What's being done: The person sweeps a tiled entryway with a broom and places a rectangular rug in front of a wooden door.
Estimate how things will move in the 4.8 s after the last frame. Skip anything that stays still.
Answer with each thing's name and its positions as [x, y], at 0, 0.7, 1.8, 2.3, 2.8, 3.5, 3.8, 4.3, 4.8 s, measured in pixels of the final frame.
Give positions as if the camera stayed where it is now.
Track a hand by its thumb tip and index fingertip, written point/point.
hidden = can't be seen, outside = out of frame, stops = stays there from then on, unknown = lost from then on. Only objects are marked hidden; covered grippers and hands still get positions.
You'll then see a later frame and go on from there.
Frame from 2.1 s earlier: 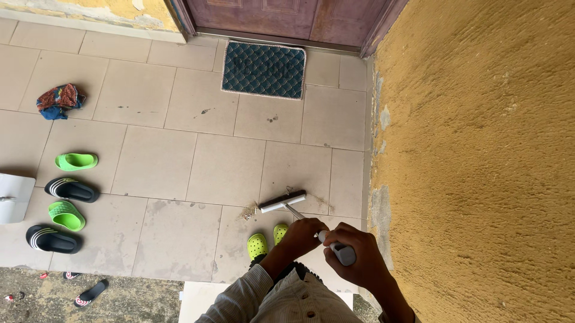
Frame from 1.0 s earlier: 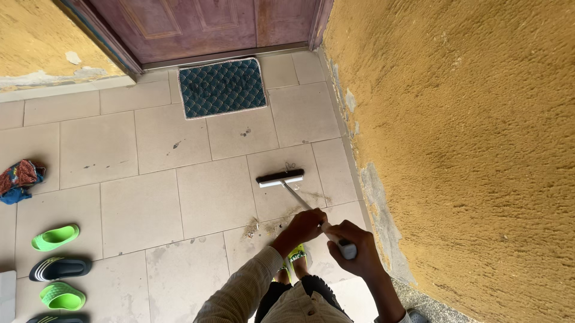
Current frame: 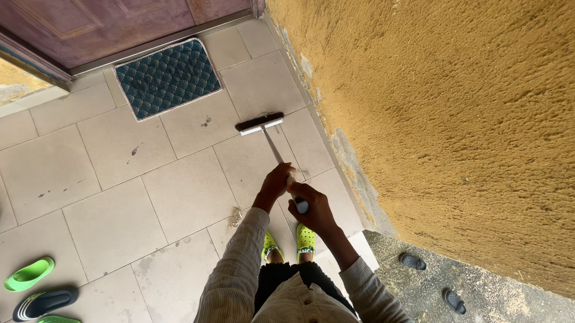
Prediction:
long-handled broom with white head: [276, 153] [324, 199] [343, 183] [326, 166] [303, 165] [318, 153] [283, 131] [289, 127] [339, 184]
left hand: [292, 177]/[293, 167] [353, 217]/[354, 215] [349, 208]/[348, 204] [337, 189]/[331, 190] [313, 193]/[311, 186] [333, 170]/[332, 165] [294, 157]/[294, 147] [305, 153]/[307, 147] [353, 211]/[357, 210]
right hand: [290, 201]/[289, 184] [368, 228]/[367, 217] [360, 223]/[363, 213] [340, 220]/[343, 206] [317, 225]/[317, 213] [337, 198]/[338, 186] [302, 186]/[303, 177] [310, 174]/[313, 164] [372, 227]/[376, 214]

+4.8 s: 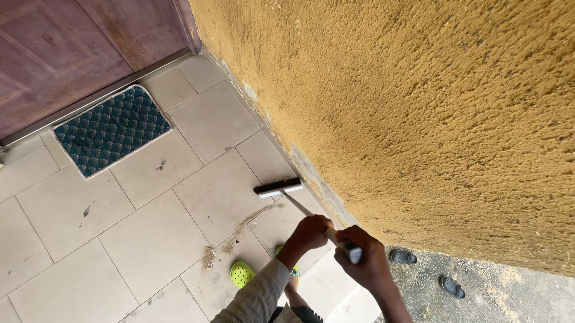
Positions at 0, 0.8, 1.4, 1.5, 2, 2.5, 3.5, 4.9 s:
long-handled broom with white head: [303, 209] [273, 207] [285, 244] [283, 243] [226, 167] [178, 96] [196, 93] [228, 148]
left hand: [326, 233]/[330, 231] [298, 218]/[295, 214] [323, 233]/[319, 227] [322, 233]/[320, 225] [270, 168]/[268, 157] [202, 132]/[203, 113] [224, 125]/[220, 109] [247, 171]/[249, 165]
right hand: [339, 250]/[340, 235] [300, 252]/[298, 240] [329, 257]/[326, 245] [332, 254]/[332, 245] [253, 180]/[250, 165] [185, 125]/[182, 110] [207, 132]/[204, 123] [246, 189]/[242, 181]

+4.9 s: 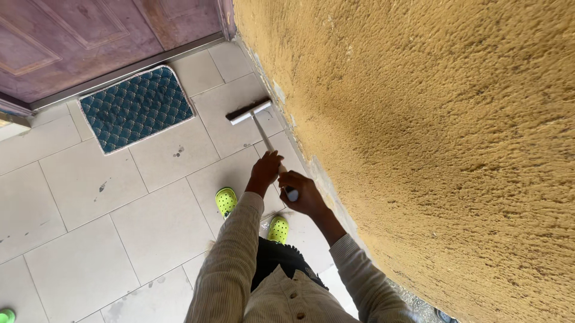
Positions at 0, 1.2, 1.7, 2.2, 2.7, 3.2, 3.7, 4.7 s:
long-handled broom with white head: [267, 143] [234, 188] [248, 283] [195, 261] [185, 292] [251, 292] [302, 200] [304, 249]
left hand: [279, 166]/[282, 160] [254, 201]/[256, 195] [288, 280]/[289, 276] [234, 257]/[235, 253] [222, 294]/[223, 285] [282, 299]/[285, 294] [318, 215]/[319, 205] [332, 243]/[326, 235]
right hand: [281, 192]/[280, 184] [253, 247]/[251, 237] outside/[289, 318] outside outside outside [326, 259]/[326, 252] [353, 303]/[354, 298]

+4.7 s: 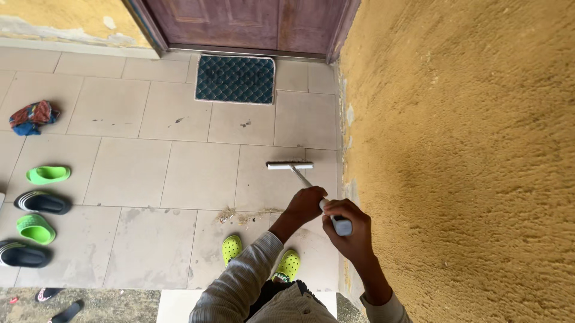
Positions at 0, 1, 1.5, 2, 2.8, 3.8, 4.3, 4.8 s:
long-handled broom with white head: [305, 181] [241, 199] [197, 185] [167, 231] [135, 208] [88, 211] [117, 237] [91, 243]
left hand: [325, 204]/[324, 198] [269, 221]/[270, 215] [226, 209]/[224, 203] [217, 248]/[215, 242] [170, 231]/[172, 228] [142, 214]/[140, 202] [174, 234]/[175, 229] [153, 227]/[155, 218]
right hand: [324, 216]/[328, 210] [248, 230]/[249, 223] [190, 234]/[191, 227] [161, 262]/[160, 255] [131, 273]/[128, 261] [99, 248]/[95, 240] [129, 261]/[123, 255] [95, 239]/[90, 233]

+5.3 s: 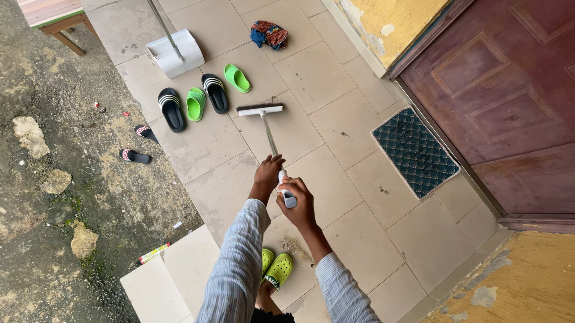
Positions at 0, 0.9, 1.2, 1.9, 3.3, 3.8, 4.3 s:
long-handled broom with white head: [273, 148] [269, 202] [228, 178] [240, 234] [252, 228] [308, 177] [318, 258]
left hand: [280, 172]/[284, 161] [297, 212]/[299, 207] [243, 196]/[245, 186] [271, 249]/[278, 235] [285, 255]/[293, 249] [296, 202]/[307, 192] [306, 292]/[314, 282]
right hand: [279, 195]/[281, 188] [306, 238]/[307, 231] [240, 230]/[241, 223] [273, 269]/[273, 261] [282, 277]/[285, 266] [282, 223]/[289, 215] [301, 322]/[308, 313]

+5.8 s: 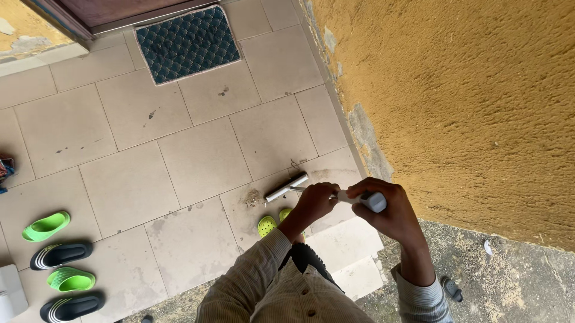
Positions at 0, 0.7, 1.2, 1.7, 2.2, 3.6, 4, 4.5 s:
long-handled broom with white head: [301, 189] [298, 124] [289, 146] [294, 155] [303, 178] [356, 224] [349, 224] [370, 254]
left hand: [338, 202]/[339, 195] [311, 142]/[313, 140] [307, 158]/[313, 155] [317, 165]/[319, 161] [320, 183]/[325, 179] [356, 224]/[361, 221] [355, 229]/[358, 222] [388, 266]/[389, 260]
right hand: [354, 208]/[352, 194] [319, 168]/[319, 157] [317, 176]/[317, 166] [328, 186]/[328, 178] [337, 215]/[337, 208] [386, 283]/[387, 277] [390, 290]/[391, 283] [435, 317]/[435, 308]

